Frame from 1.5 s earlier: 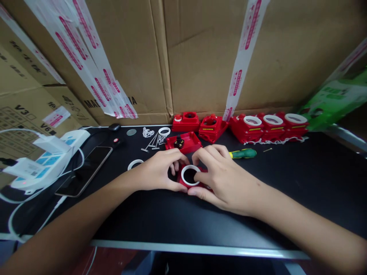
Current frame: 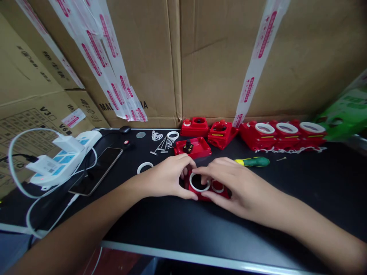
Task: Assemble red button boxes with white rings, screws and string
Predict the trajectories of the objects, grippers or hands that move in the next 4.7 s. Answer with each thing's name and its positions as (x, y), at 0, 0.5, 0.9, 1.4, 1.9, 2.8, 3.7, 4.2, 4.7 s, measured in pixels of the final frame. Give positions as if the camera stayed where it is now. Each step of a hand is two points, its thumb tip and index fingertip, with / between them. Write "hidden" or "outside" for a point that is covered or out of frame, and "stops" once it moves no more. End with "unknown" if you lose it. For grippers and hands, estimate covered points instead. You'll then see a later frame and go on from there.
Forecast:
red button box housing: (206, 187) (203, 184) (206, 192) (205, 183) (207, 182) (207, 184) (210, 188) (210, 178) (207, 172)
white plastic ring: (200, 181) (199, 179) (200, 183) (200, 178) (200, 176) (200, 177) (206, 179) (207, 176) (204, 170)
left hand: (199, 201)/(196, 174) (203, 199)/(194, 172) (196, 203)/(195, 175) (202, 200)/(195, 173) (202, 197)/(194, 170) (197, 196)/(193, 172) (201, 195)/(199, 175) (205, 193)/(196, 167) (203, 186)/(190, 167)
right hand: (205, 193)/(192, 178) (206, 186)/(192, 175) (209, 194)/(205, 196) (206, 186)/(204, 188) (204, 186)/(196, 168) (199, 186)/(196, 168) (207, 193)/(196, 175) (210, 189)/(198, 170) (205, 184)/(194, 168)

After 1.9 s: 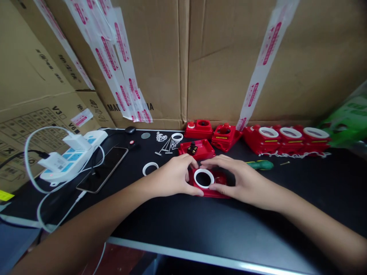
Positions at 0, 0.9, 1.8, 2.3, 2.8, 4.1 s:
red button box housing: (210, 183) (210, 186) (214, 189) (214, 180) (212, 174) (202, 183)
white plastic ring: (204, 178) (203, 179) (209, 181) (211, 178) (208, 172) (196, 177)
left hand: (206, 199)/(198, 172) (201, 197)/(197, 173) (205, 196)/(203, 177) (209, 195)/(201, 169) (207, 188)/(195, 168) (172, 149)/(173, 149)
right hand: (208, 187)/(201, 169) (204, 187)/(200, 170) (212, 194)/(201, 176) (214, 190)/(203, 171) (210, 186)/(200, 169) (234, 162)/(224, 164)

